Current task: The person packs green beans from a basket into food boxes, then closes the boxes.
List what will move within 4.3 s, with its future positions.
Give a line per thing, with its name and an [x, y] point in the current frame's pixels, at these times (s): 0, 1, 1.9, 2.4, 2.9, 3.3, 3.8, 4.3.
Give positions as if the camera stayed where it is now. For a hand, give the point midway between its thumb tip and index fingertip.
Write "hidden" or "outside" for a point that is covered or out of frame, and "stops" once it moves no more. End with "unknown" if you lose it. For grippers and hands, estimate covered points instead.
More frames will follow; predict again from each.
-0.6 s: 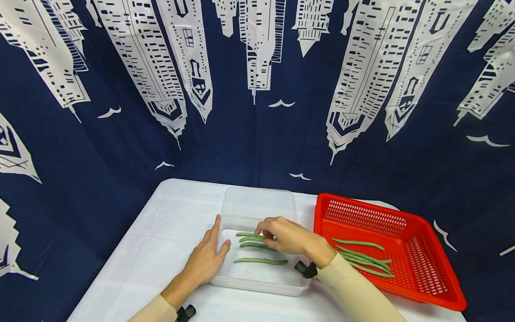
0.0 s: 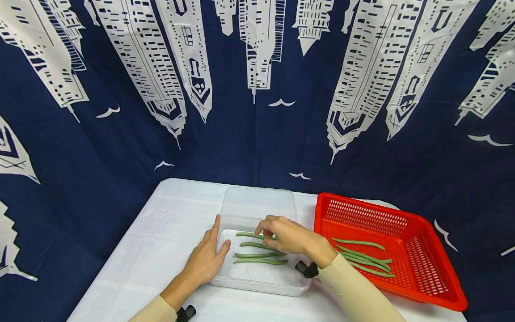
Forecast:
green bean: [359, 242] [359, 242] [359, 242] [359, 242] [357, 239] [359, 239] [360, 237] [362, 231]
right hand: [266, 239] [294, 229] [349, 233] [357, 242] [357, 234] [363, 240] [365, 239] [363, 232]

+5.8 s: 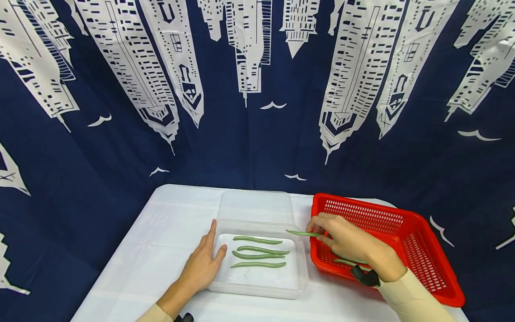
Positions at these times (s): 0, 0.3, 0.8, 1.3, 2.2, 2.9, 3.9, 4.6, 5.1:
green bean: [313, 234] [302, 239] [282, 250] [267, 258] [254, 273] hidden [261, 286] stops
right hand: [318, 237] [308, 242] [288, 250] [271, 259] [259, 274] [265, 269] [317, 239] [353, 253] [361, 256]

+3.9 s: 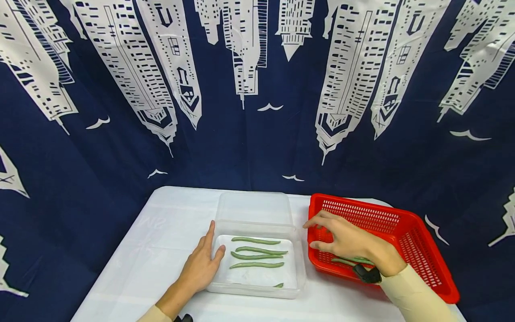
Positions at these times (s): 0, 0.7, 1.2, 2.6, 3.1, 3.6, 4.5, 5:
green bean: [357, 265] [357, 265] [357, 265] [355, 254] [353, 248] [346, 244] [314, 239] [295, 241]
right hand: [314, 238] [350, 252] [358, 255] [362, 255] [358, 248] [349, 244] [317, 240] [299, 243]

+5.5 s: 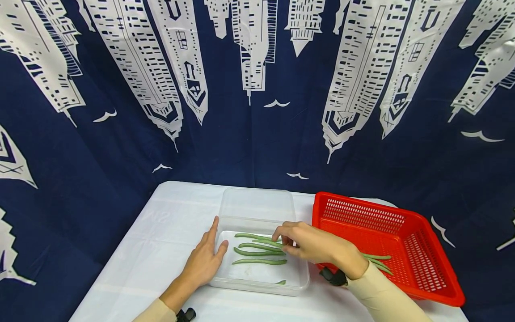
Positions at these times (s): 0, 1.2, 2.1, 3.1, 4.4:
green bean: [279, 245] [264, 268] stops
right hand: [285, 247] [266, 257] [283, 251] [341, 236] unknown

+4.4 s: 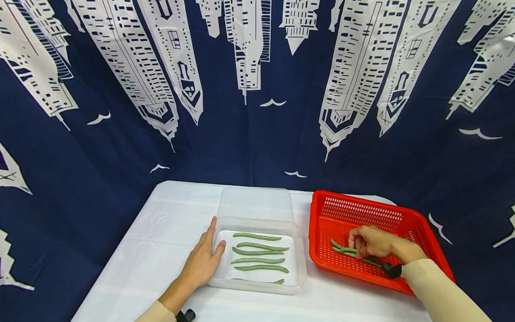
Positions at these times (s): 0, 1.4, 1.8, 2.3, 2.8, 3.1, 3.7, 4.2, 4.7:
green bean: hidden [353, 237] [348, 233] [331, 234] [301, 240] [284, 245] [264, 237] [259, 237] [258, 238]

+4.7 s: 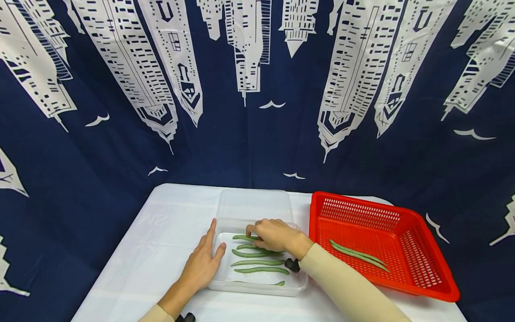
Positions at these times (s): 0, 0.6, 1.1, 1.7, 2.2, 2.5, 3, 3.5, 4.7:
right hand: [256, 242] [258, 241] [262, 238] [279, 232] [298, 228] [311, 226] [330, 230] [346, 242] [360, 256]

